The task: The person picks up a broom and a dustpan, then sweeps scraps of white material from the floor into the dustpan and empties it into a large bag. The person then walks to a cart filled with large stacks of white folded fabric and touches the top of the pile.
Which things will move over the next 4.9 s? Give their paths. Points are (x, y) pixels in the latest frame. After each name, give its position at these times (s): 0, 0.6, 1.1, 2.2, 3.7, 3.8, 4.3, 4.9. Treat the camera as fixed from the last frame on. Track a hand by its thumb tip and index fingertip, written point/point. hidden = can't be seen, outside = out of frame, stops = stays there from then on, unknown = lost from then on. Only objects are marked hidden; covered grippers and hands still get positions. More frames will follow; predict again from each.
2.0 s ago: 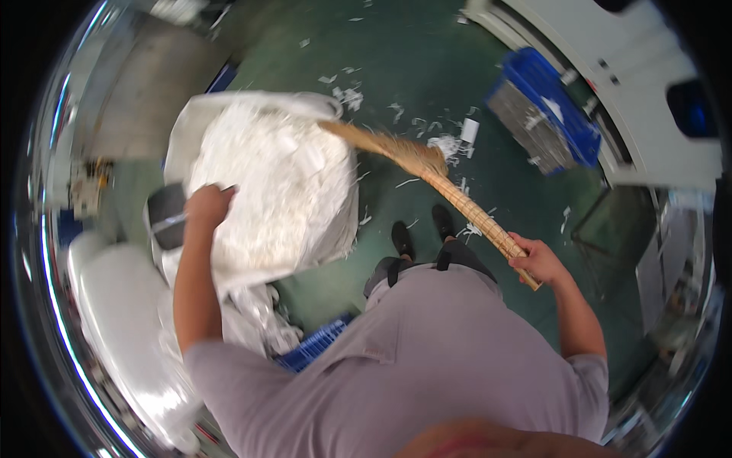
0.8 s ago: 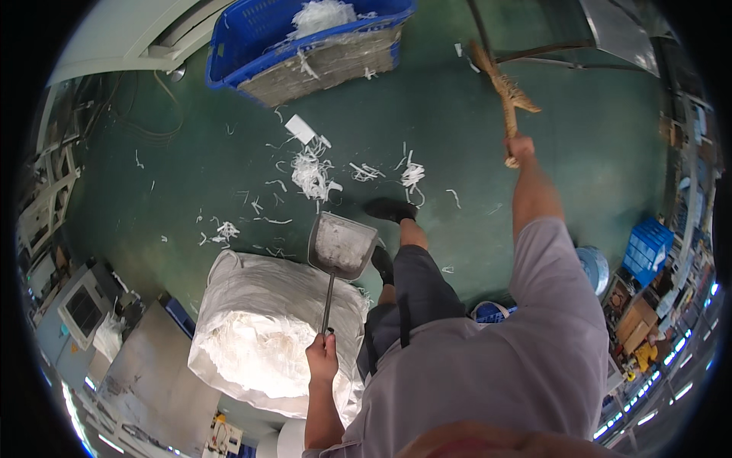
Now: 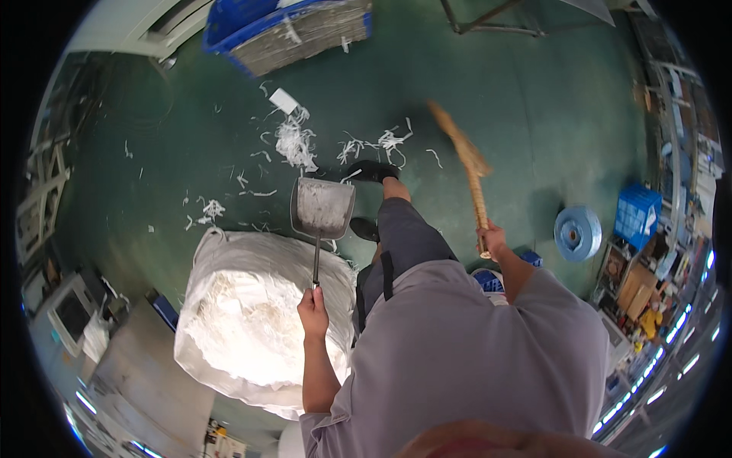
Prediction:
straw broom: (471, 169) (322, 199) (261, 114) (165, 166) (135, 223) (146, 226) (161, 200) (222, 210)
long-handled metal dustpan: (323, 210) (323, 270) (301, 247) (291, 242) (162, 200) (162, 199) (187, 204) (266, 179)
pile of white scraps: (295, 142) (289, 150) (272, 171) stops
left hand: (318, 288)/(319, 301) (328, 310)/(330, 319) (323, 293)/(329, 305) (315, 259)/(336, 261) (159, 222)/(164, 212) (160, 217)/(165, 209) (201, 193)/(210, 182) (279, 151)/(295, 135)
right hand: (478, 228)/(480, 220) (337, 224)/(340, 223) (274, 136)/(282, 139) (197, 149)/(197, 148) (138, 202)/(139, 201) (144, 196)/(147, 197) (141, 154)/(144, 161) (202, 170)/(206, 176)

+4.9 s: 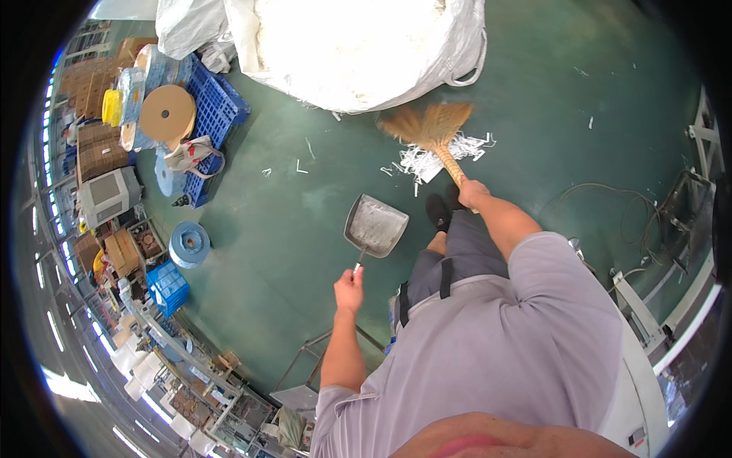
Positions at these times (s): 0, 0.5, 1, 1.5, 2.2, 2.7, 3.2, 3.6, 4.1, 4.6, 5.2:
straw broom: (438, 145) (542, 159) (457, 177) (437, 182) (294, 169) outside (265, 30) (352, 148) (339, 134) (254, 173) (324, 188)
long-handled metal dustpan: (375, 227) (374, 219) (369, 187) (374, 186) (243, 196) (218, 1) (145, 122) (279, 273) (261, 288) (195, 225) (213, 190)
pile of white scraps: (429, 158) (429, 158) (416, 165) (415, 170) (275, 163) (278, 13) hidden hidden hidden hidden hidden
left hand: (361, 268)/(355, 280) (354, 235)/(345, 247) (391, 203)/(378, 212) (415, 202)/(402, 207) (339, 178)/(313, 191) (367, 77)/(346, 83) (212, 103)/(206, 127) (230, 296)/(245, 303) (216, 317)/(224, 325) (187, 250)/(192, 260) (210, 206)/(208, 210)
right hand: (468, 191)/(468, 177) (541, 214)/(545, 204) (483, 243)/(489, 224) (442, 238)/(445, 229) (420, 223)/(406, 208) (501, 106)/(482, 72) (468, 121)/(438, 90) (394, 182)/(397, 180) (333, 156)/(334, 159) (267, 201)/(275, 193) (313, 222)/(322, 221)

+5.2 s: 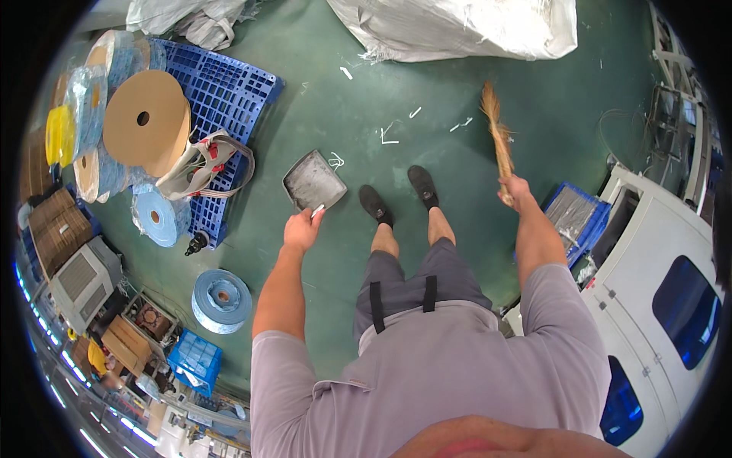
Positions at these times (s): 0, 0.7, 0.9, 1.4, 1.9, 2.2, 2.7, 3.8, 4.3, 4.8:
straw broom: (499, 137) (367, 81) (341, 93) (379, 140) (330, 189) (318, 200) (376, 35) outside outside (316, 85)
long-handled metal dustpan: (313, 183) (302, 192) (301, 193) (290, 199) (288, 203) (296, 197) outside hidden (268, 69) (292, 211)
left hand: (322, 211)/(310, 221) (317, 202)/(313, 214) (312, 207)/(312, 219) (313, 213)/(310, 223) (325, 203)/(320, 213) (329, 202)/(322, 213) (557, 92)/(505, 78) (609, 17)/outside (240, 14)/(215, 56) (228, 218)/(234, 232)
right hand: (499, 180)/(501, 176) (374, 141)/(379, 130) (353, 143)/(357, 133) (434, 209)/(432, 181) (364, 246)/(362, 231) (380, 241)/(375, 227) (554, 172)/(526, 137) (659, 131)/(643, 88) (602, 149)/(574, 99) (398, 113)/(389, 109)

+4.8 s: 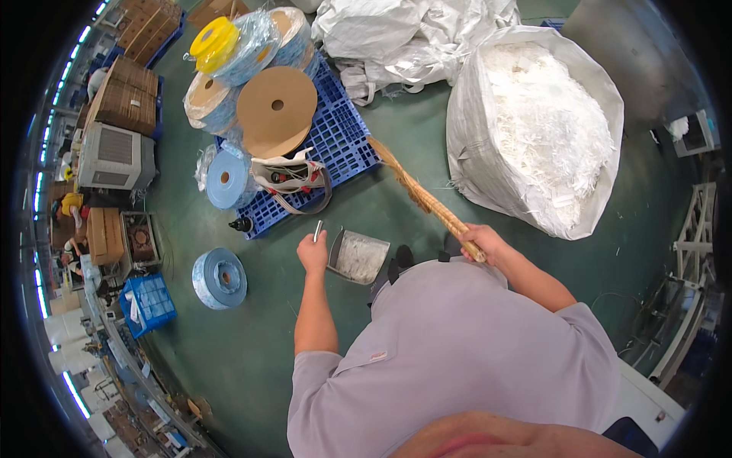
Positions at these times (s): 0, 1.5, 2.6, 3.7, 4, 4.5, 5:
straw broom: (419, 192) (335, 99) hidden hidden hidden hidden hidden
long-handled metal dustpan: (358, 256) (332, 121) hidden hidden hidden hidden hidden
left hand: (323, 231)/(318, 242) (314, 186)/(311, 187) (495, 193)/(491, 191) (596, 212)/(591, 210) (613, 218)/(609, 217) (641, 192)/(637, 190) (658, 181)/(656, 180)
right hand: (461, 238)/(457, 233) (445, 205)/(449, 211) (482, 334)/(481, 334) (584, 322)/(583, 323) (632, 298)/(631, 298) (631, 285)/(630, 286) (654, 249)/(653, 250)

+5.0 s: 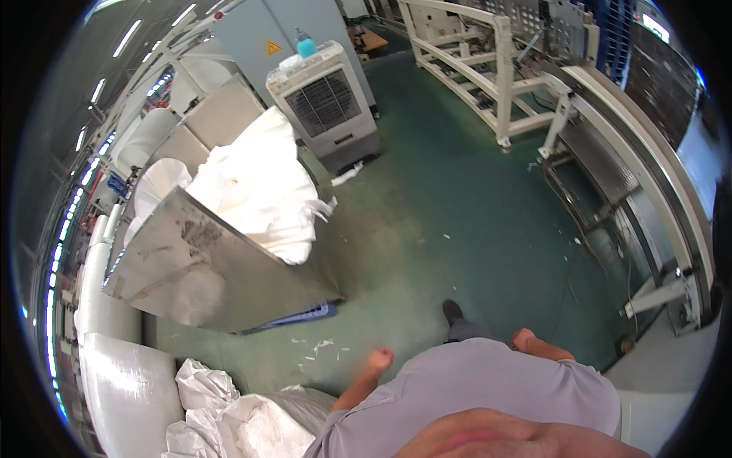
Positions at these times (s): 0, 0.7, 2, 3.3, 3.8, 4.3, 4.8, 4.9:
left hand: (386, 358)/(385, 361) (367, 290)/(366, 292) (332, 202)/(331, 208) (320, 159)/(319, 161) (324, 169)/(323, 172) (326, 171)/(326, 174) (321, 173)/(321, 175) (319, 171)/(319, 172)
right hand: (504, 348)/(505, 349) (430, 240)/(431, 241) (379, 136)/(380, 138) (378, 176)/(382, 179) (403, 174)/(404, 177) (383, 115)/(382, 115) (307, 16)/(306, 3) (310, 15)/(308, 3)

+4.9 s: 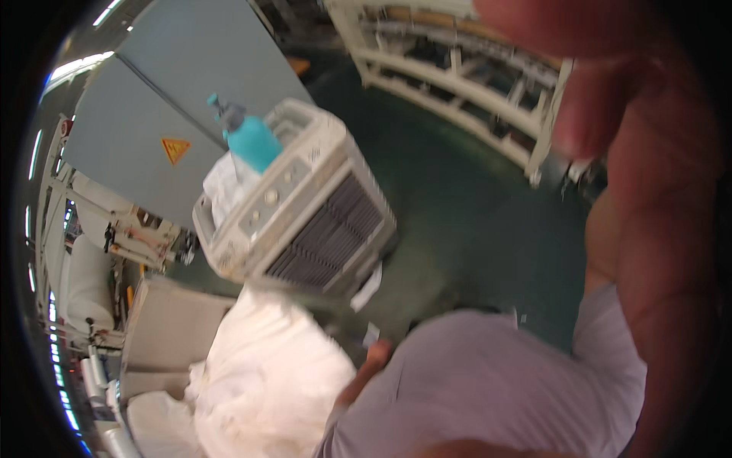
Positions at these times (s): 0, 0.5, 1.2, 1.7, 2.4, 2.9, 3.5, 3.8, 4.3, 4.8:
left hand: (390, 353)/(390, 353) (384, 312)/(384, 316) (387, 333)/(385, 335) (409, 306)/(404, 307) (445, 278)/(442, 276) (439, 277)/(436, 275) (498, 316)/(496, 315) (501, 295)/(501, 293) (492, 315)/(493, 312) (482, 353)/(483, 350)
right hand: (615, 218)/(691, 135) (538, 150)/(560, 54) (554, 236)/(562, 224) (517, 378)/(518, 381) (481, 364)/(483, 367) (435, 391)/(435, 393) (455, 395)/(459, 397) (447, 413)/(450, 416) (356, 367)/(353, 371) (313, 380)/(312, 379)

